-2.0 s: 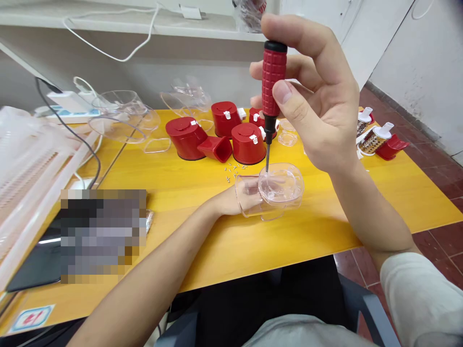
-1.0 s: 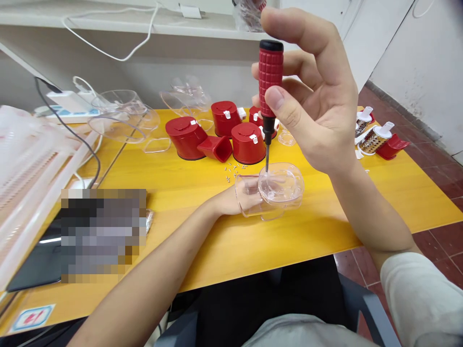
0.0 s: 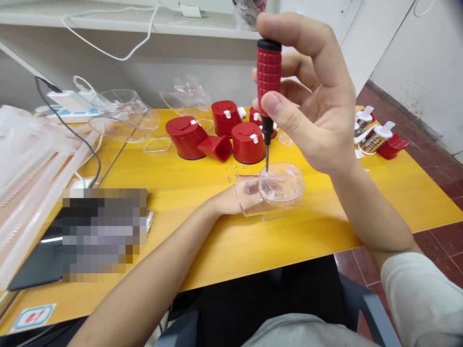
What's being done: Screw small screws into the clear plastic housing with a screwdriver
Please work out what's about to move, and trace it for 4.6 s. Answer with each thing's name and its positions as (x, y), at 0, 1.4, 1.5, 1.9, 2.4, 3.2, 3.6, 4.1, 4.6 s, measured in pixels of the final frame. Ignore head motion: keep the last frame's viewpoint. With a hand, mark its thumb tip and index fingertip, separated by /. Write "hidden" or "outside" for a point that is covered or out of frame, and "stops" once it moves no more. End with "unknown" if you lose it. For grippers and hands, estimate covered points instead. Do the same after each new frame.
right hand: (270, 92)/(257, 36) (282, 87)/(255, 41) (274, 95)/(240, 30) (252, 114)/(222, 32) (281, 97)/(257, 30) (281, 95)/(259, 30) (278, 88)/(259, 42) (274, 94)/(261, 40) (276, 94)/(265, 44)

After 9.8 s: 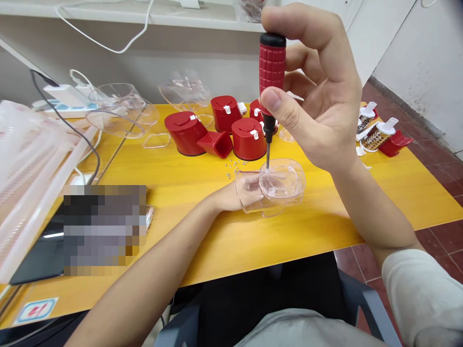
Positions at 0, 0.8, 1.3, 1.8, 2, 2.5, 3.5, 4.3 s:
red and black screwdriver: (271, 87) (269, 87) (271, 89) (266, 86) (268, 88) (267, 88) (257, 92) (288, 60)
left hand: (279, 199)/(287, 183) (280, 196)/(289, 181) (280, 198)/(287, 183) (279, 197)/(288, 184) (278, 196)/(286, 182) (279, 194)/(286, 184) (278, 193)/(286, 187) (262, 193)/(272, 166)
right hand: (276, 89)/(260, 27) (280, 94)/(256, 30) (265, 107)/(264, 26) (277, 90)/(254, 31) (273, 94)/(256, 33) (254, 101)/(251, 32) (252, 98)/(252, 32) unknown

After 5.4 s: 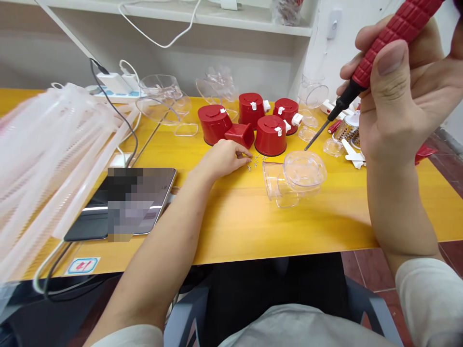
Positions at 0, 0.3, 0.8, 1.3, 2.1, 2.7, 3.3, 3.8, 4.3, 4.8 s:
red and black screwdriver: (369, 66) (370, 66) (372, 66) (364, 63) (341, 73) (310, 96) (296, 107) (294, 109) stops
small silver screw: (252, 157) (254, 158) (252, 146) (262, 144) (267, 150) stops
left hand: (248, 160)/(252, 158) (250, 159)/(253, 160) (254, 150)/(248, 150) (264, 147)/(262, 144) (271, 151)/(264, 151) (268, 151)/(267, 146) (268, 147)/(264, 144) (276, 152)/(264, 136) (277, 154)/(267, 138) (280, 154)/(265, 137)
right hand: (389, 57)/outside (397, 57)/(444, 1) (410, 46)/(445, 13) (377, 60)/outside (349, 74)/(377, 17) (305, 94)/(328, 66) (294, 101)/(311, 79) (293, 106)/(308, 82) (293, 109)/(302, 84) (289, 116)/(299, 88)

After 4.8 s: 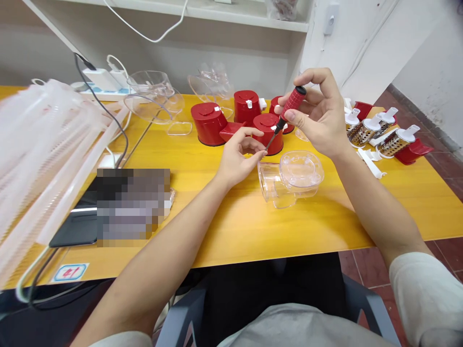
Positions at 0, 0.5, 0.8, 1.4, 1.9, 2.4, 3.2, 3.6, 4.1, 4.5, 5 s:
red and black screwdriver: (288, 112) (288, 108) (291, 105) (302, 95) (357, 69) (348, 77) (336, 83) (333, 81) (333, 79) (333, 80) (331, 86)
small silver screw: (265, 150) (266, 149) (267, 149) (272, 146) (303, 147) (306, 156) stops
left hand: (276, 154)/(261, 136) (277, 153)/(259, 134) (278, 152)/(260, 134) (266, 151)/(261, 131) (277, 186)/(287, 169) (284, 181)/(291, 175) stops
right hand: (284, 115)/(294, 86) (282, 118)/(294, 82) (285, 115)/(295, 75) (296, 99)/(315, 57) (359, 68)/outside (338, 90)/(386, 0) (327, 101)/(348, 20) (327, 100)/(351, 5) (327, 102)/(354, 7) (323, 104)/(352, 13) (324, 109)/(345, 29)

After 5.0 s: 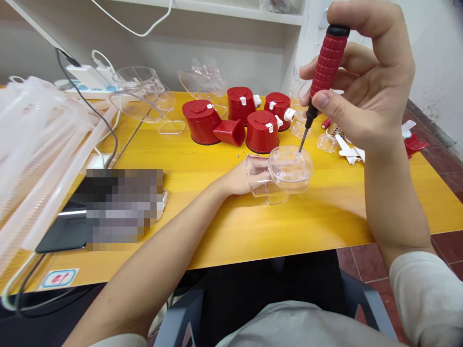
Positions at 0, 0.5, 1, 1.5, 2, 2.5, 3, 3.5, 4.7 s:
red and black screwdriver: (323, 79) (326, 83) (331, 82) (331, 81) (333, 81) (331, 82) (330, 81) (328, 82) (327, 85)
right hand: (316, 104)/(336, 16) (313, 99)/(327, 16) (331, 74)/(330, 17) (355, 62)/(333, 7) (339, 71)/(340, 5) (351, 61)/(328, 16) (360, 58)/(328, 6) (335, 80)/(341, 3) (321, 79)/(326, 27)

